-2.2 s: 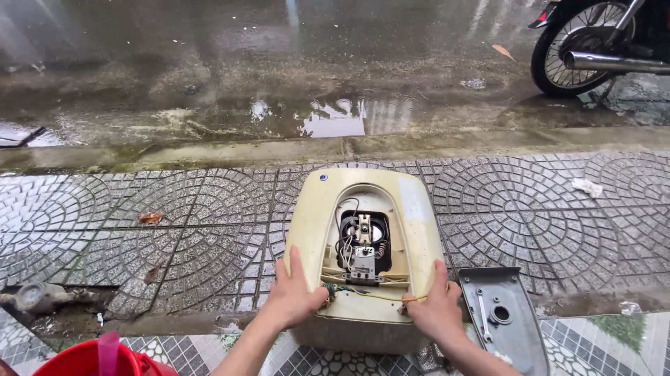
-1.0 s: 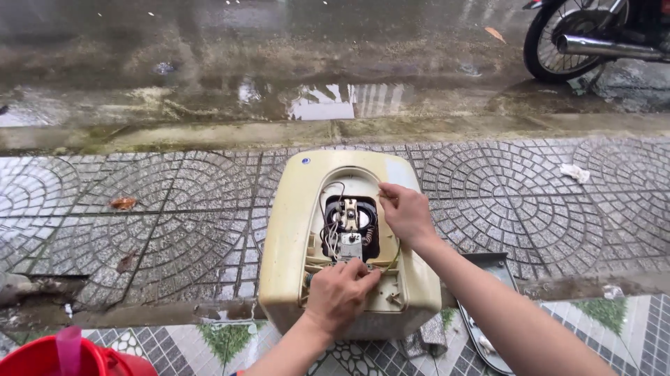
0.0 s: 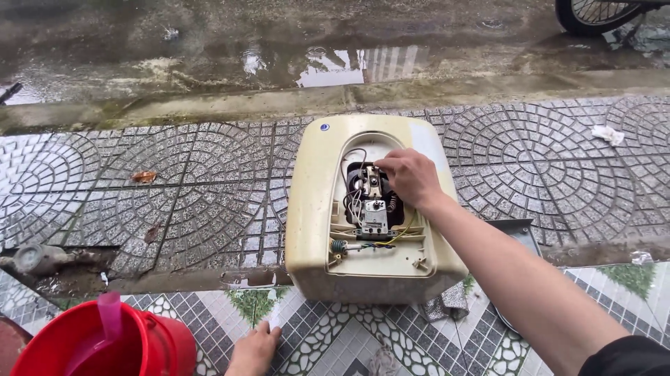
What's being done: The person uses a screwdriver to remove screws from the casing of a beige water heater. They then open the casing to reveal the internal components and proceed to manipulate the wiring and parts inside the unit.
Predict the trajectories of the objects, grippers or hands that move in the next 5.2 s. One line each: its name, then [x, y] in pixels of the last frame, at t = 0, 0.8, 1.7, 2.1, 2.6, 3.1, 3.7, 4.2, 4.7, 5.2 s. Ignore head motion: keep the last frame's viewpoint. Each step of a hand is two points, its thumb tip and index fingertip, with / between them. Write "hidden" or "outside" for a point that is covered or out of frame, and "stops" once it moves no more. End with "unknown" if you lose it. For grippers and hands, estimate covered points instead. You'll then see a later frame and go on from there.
orange and blue screwdriver: [253, 348] [253, 348] [253, 348] [254, 339] [254, 331] [365, 165] [387, 168] [387, 167] [238, 239] [259, 352]
left hand: [260, 354]/[276, 334] [368, 170]/[375, 167] [266, 299]/[276, 299] [254, 347]/[269, 327] [251, 329]/[251, 328] [362, 183]/[352, 161] [370, 173]/[369, 162] [368, 173]/[370, 162] [241, 206]/[234, 208] [272, 329]/[265, 311]
right hand: [380, 168]/[376, 166] [388, 172]/[379, 171] [384, 169]/[373, 173] [378, 170]/[366, 165] [372, 170]/[375, 167] [374, 172]/[373, 171] [380, 173]/[385, 172] [378, 173]/[384, 173] [373, 174]/[372, 167] [379, 184]/[376, 177]

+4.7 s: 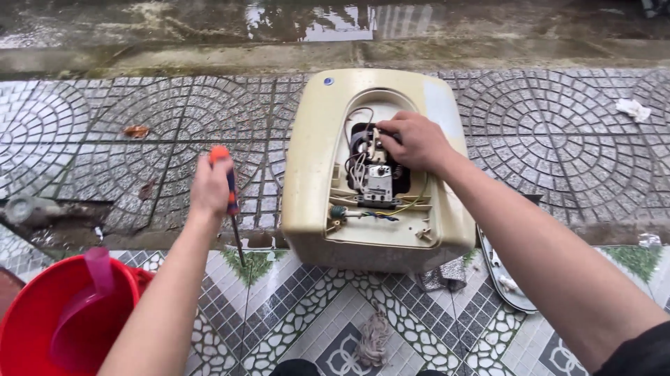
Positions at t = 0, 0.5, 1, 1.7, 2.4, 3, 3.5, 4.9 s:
beige water heater: [378, 170] [378, 170] [378, 170] [365, 165] [374, 172] [371, 173] [374, 179] [380, 179]
orange and blue screwdriver: [230, 198] [254, 312] [262, 301] stops
small silver wrench: [490, 254] [490, 254] [490, 254] [490, 254] [490, 254] [494, 233] [531, 183] [388, 101]
left hand: [236, 164]/[229, 166] [269, 290]/[262, 273] [274, 263]/[270, 255] [273, 155]/[279, 165] [282, 163]/[286, 171] [284, 162]/[290, 170] [292, 164]/[292, 166] [386, 122]/[382, 115]
right hand: [380, 137]/[379, 129] [386, 148]/[383, 140] [386, 141]/[388, 133] [477, 248]/[483, 248] [494, 253]/[500, 253] [502, 249]/[502, 249] [517, 189]/[523, 189] [413, 139]/[441, 116]

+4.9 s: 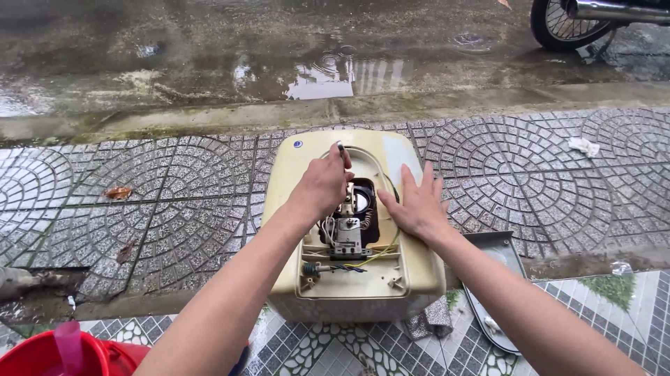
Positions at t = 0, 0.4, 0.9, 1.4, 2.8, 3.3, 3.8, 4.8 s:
small silver wrench: [342, 160] [341, 174] [350, 172] [320, 178] [326, 180] [333, 180] [348, 174] [315, 163]
left hand: [350, 173]/[346, 167] [349, 182]/[343, 175] [353, 180]/[355, 179] [334, 180]/[330, 174] [342, 182]/[339, 180] [348, 185]/[341, 181] [359, 183]/[349, 176] [326, 175]/[322, 169]
right hand: [374, 187]/[400, 165] [352, 210]/[348, 184] [353, 198]/[349, 189] [351, 199]/[349, 193] [352, 202]/[353, 187] [359, 203]/[353, 191] [358, 198]/[354, 188] [354, 201]/[350, 183]

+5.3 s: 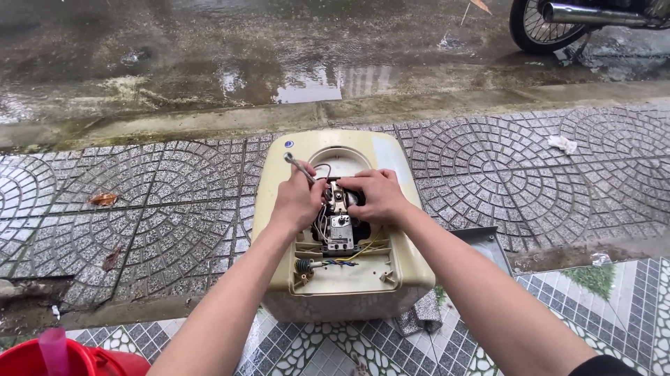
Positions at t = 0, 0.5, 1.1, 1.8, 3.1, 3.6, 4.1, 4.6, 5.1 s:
small silver wrench: [305, 172] [309, 170] [339, 171] [314, 170] [275, 169] [294, 170] [336, 183] [342, 174] [285, 172]
left hand: [322, 183]/[314, 177] [324, 181]/[317, 175] [342, 182]/[335, 174] [332, 181]/[324, 178] [290, 160]/[282, 163] [312, 167]/[303, 169] [346, 188]/[336, 185] [345, 185]/[342, 181] [305, 166]/[297, 169]
right hand: [352, 209]/[337, 184] [350, 211]/[336, 183] [348, 212]/[336, 185] [349, 212]/[334, 182] [344, 202]/[337, 182] [337, 194]/[337, 190] [347, 195]/[340, 183] [347, 194]/[343, 185] [339, 199]/[335, 190]

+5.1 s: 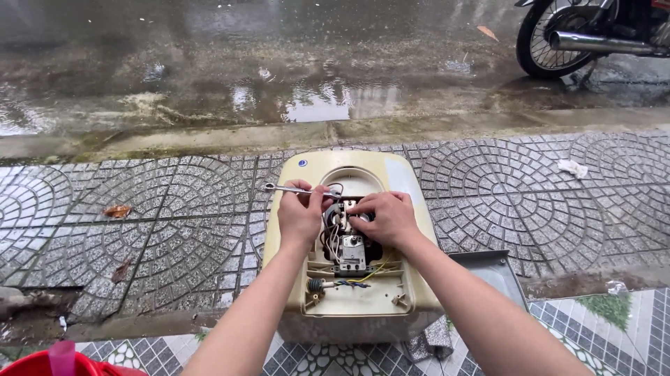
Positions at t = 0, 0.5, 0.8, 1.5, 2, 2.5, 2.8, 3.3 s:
small silver wrench: [301, 191] [325, 196] [345, 195] [350, 199] [340, 196] [356, 198] [320, 190] [307, 190]
left hand: [321, 186]/[312, 189] [344, 201]/[334, 201] [356, 205]/[348, 202] [355, 206]/[354, 208] [356, 206]/[348, 201] [357, 205]/[353, 204] [335, 197]/[333, 197] [326, 187]/[319, 190]
right hand: [353, 219]/[348, 210] [367, 212]/[359, 202] [371, 212]/[361, 204] [397, 188]/[392, 182] [395, 190]/[389, 183] [360, 214]/[361, 203] [354, 218]/[354, 207] [351, 215]/[351, 212]

